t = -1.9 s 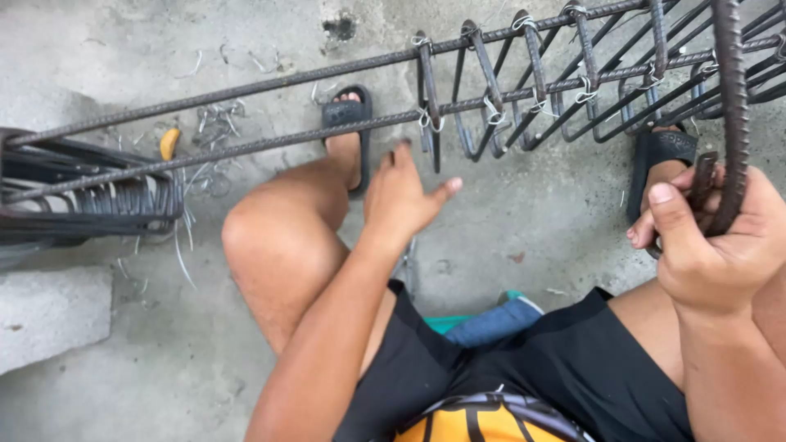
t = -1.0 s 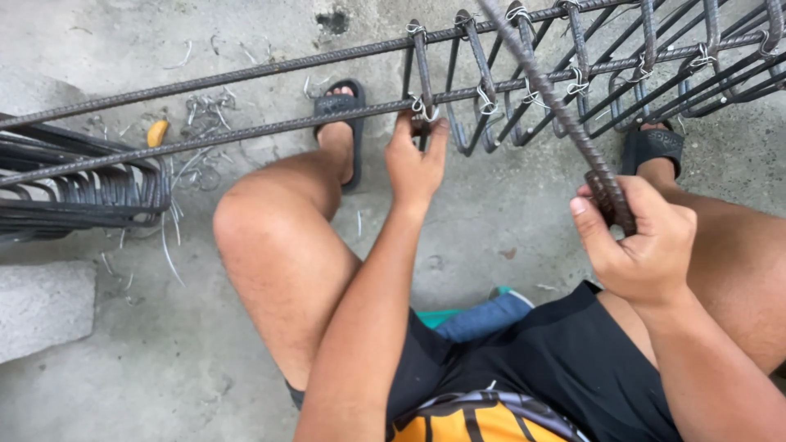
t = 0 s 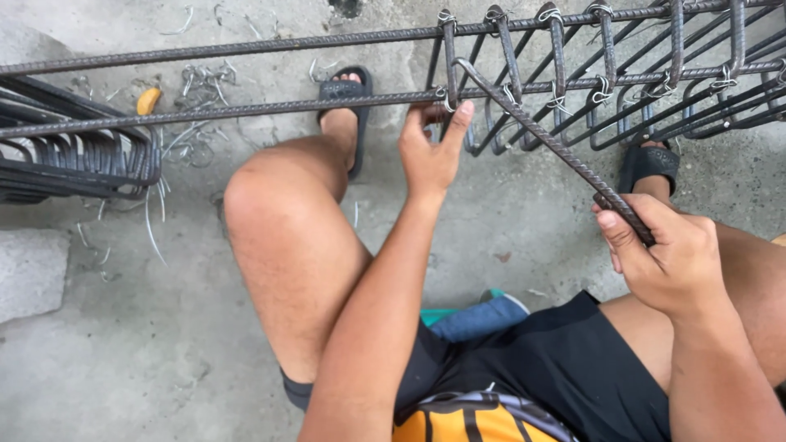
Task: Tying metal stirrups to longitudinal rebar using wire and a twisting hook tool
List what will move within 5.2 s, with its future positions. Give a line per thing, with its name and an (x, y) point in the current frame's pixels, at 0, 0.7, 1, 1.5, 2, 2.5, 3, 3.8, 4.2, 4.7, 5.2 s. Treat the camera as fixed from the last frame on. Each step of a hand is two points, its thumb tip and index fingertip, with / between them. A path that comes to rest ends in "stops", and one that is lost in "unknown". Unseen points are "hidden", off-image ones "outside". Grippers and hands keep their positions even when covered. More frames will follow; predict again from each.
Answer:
rebar twisting hook tool: (553, 145) (562, 159) (544, 169) (523, 182) (535, 186) (538, 182) (692, 63) outside outside hidden hidden
left hand: (468, 112)/(447, 115) (439, 114)/(438, 101) (444, 108)/(445, 94) (444, 104)/(448, 94) (443, 102)/(452, 106) (431, 101)/(435, 98) (447, 134)/(426, 132) (359, 112)/(357, 77) (368, 118)/(360, 85) (434, 100)/(441, 25) (439, 127)/outside
right hand: (603, 216)/(603, 213) (626, 229)/(626, 195) (632, 228)/(612, 179) (583, 271)/(580, 209) (581, 251)/(613, 247) (593, 246)/(615, 234) (710, 181)/(701, 171) outside outside outside unknown

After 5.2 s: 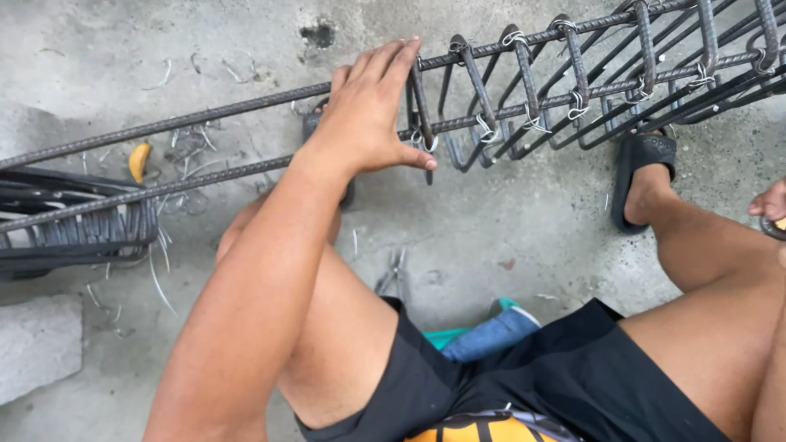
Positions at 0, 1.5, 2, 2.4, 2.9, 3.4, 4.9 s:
rebar twisting hook tool: hidden hidden hidden hidden (632, 134) (615, 151) (612, 148)
rectangular steel stirrup: hidden hidden (19, 177) (41, 163) (128, 189) (289, 148) (384, 136)
left hand: (427, 173)/(414, 39) (178, 241)/(179, 245) (1, 182)/outside outside (71, 193)/(56, 206) (276, 147)/(250, 143) (387, 188)/(359, 59)

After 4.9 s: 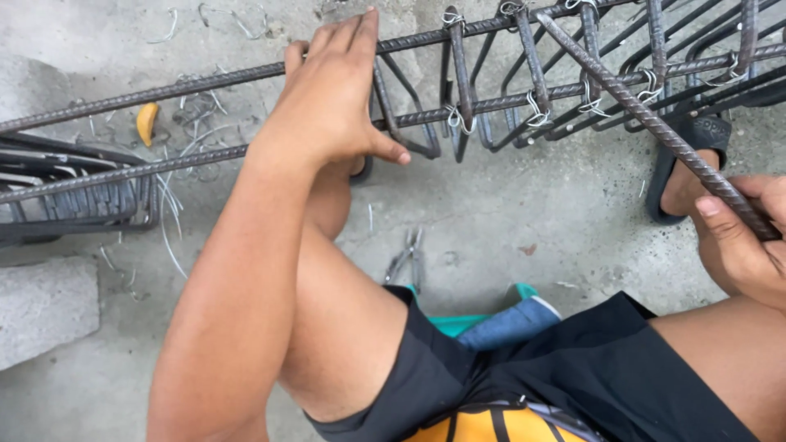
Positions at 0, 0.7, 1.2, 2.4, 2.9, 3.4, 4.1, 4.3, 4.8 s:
rebar twisting hook tool: (657, 126) (652, 116) (642, 135) (637, 137) (634, 199) (632, 234) (576, 265) (571, 263) (560, 247)
left hand: (396, 165)/(369, 11) (399, 160)/(393, 7) (400, 161)/(399, 10) (406, 158)/(401, 12) (268, 89)/(247, 62) (331, 265)/(330, 265) (389, 236)/(381, 237) (323, 236)/(295, 237) (421, 253)/(409, 227)
right hand: (702, 196)/(729, 186) (702, 200)/(728, 185) (687, 204)/(705, 196) (683, 205)/(703, 196) unknown

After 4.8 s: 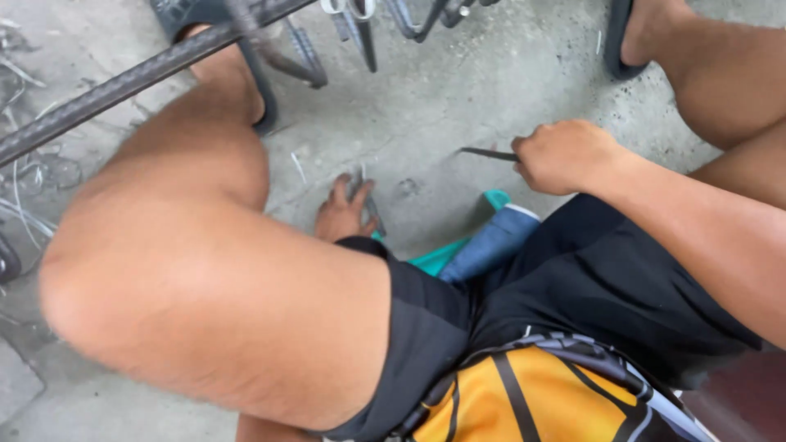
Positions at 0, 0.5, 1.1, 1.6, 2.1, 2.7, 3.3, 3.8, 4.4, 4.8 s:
rebar twisting hook tool: (504, 156) (472, 144) (453, 153) (473, 125) (503, 129) (516, 99) (505, 100) (451, 138) (494, 212) (609, 76)
curled loop of tie wire: hidden hidden hidden hidden hidden hidden hidden (198, 223) outside hidden
bent strand of tie wire: hidden hidden hidden hidden hidden hidden hidden (169, 220) outside hidden
left hand: (357, 205)/(335, 178) (402, 220)/(414, 192) (320, 211)/(314, 203) (273, 242)/(275, 246) (276, 193)/(251, 176) (211, 164)/(212, 164) (217, 155)/(213, 148) (175, 224)/(162, 208) outside unknown
right hand: (524, 161)/(538, 160) (503, 132)/(505, 140) (479, 141)/(484, 141) (464, 145)/(485, 133) (504, 136)/(520, 140) (508, 118)/(512, 119) (499, 117)/(506, 114) (458, 135)/(474, 124) (518, 211)/(491, 196) (661, 56)/(650, 48)

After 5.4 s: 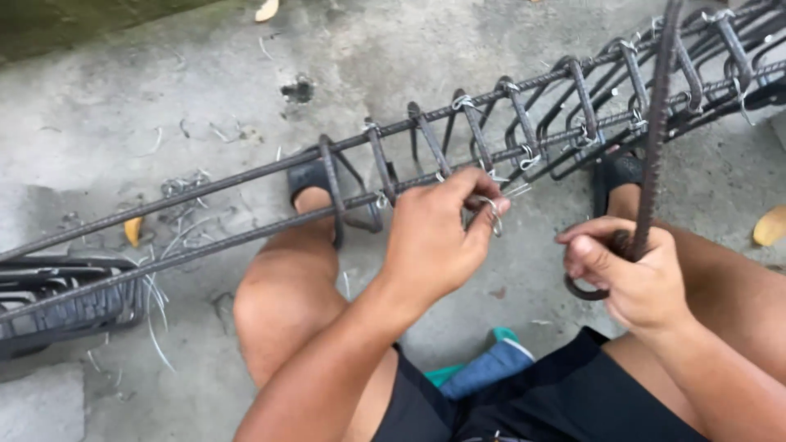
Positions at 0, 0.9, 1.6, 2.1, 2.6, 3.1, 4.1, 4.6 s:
rebar twisting hook tool: (657, 129) (639, 145) (656, 171) (643, 255) (622, 254) (612, 282) (574, 196) (614, 218)
curled loop of tie wire: (491, 215) hidden hidden hidden (206, 207) (228, 221) (282, 245) (282, 245)
bent strand of tie wire: (507, 194) (552, 224) (564, 214) (583, 172) (591, 153) (581, 192) (565, 265) (555, 308)
left hand: (496, 207)/(495, 198) (527, 219)/(537, 192) (524, 223)/(533, 186) (334, 148)/(324, 134) (200, 191)/(204, 190) (222, 221)/(205, 219) (486, 296)/(465, 251) (525, 322)/(527, 319)
right hand: (581, 242)/(569, 239) (572, 247)/(573, 234) (604, 231)/(602, 217) (619, 158)/(611, 150) (621, 177)/(616, 158) (616, 209)/(607, 213) (556, 262)/(550, 264) (581, 296)/(570, 308)

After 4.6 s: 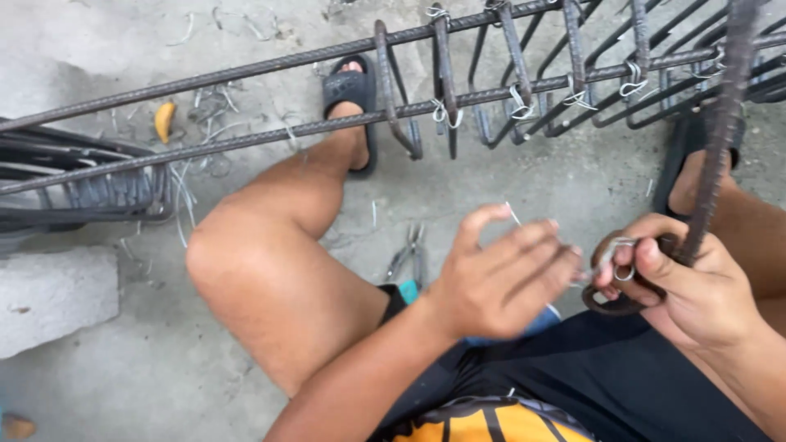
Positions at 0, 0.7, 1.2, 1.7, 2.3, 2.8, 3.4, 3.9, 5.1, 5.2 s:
rebar twisting hook tool: (718, 153) (550, 205) (528, 259) (537, 219) (603, 239) (511, 192) (498, 209) (506, 216) (504, 187) (501, 187)
bent strand of tie wire: (608, 255) (541, 269) (537, 271) (533, 273) hidden hidden hidden hidden hidden hidden
left hand: (574, 259)/(579, 255) (503, 267)/(496, 275) (515, 294)/(506, 284) (488, 262)/(486, 274) (440, 222)/(435, 218) (468, 190)/(470, 193) (455, 187)/(455, 190) stops
right hand: (645, 245)/(627, 258) (585, 290)/(576, 296) (589, 299)/(587, 314) (570, 294)/(574, 306) (628, 264)/(609, 219) (511, 211)/(523, 182) (533, 251)/(540, 249) (540, 249)/(552, 243) (525, 205)/(540, 224) (525, 205)/(541, 223)

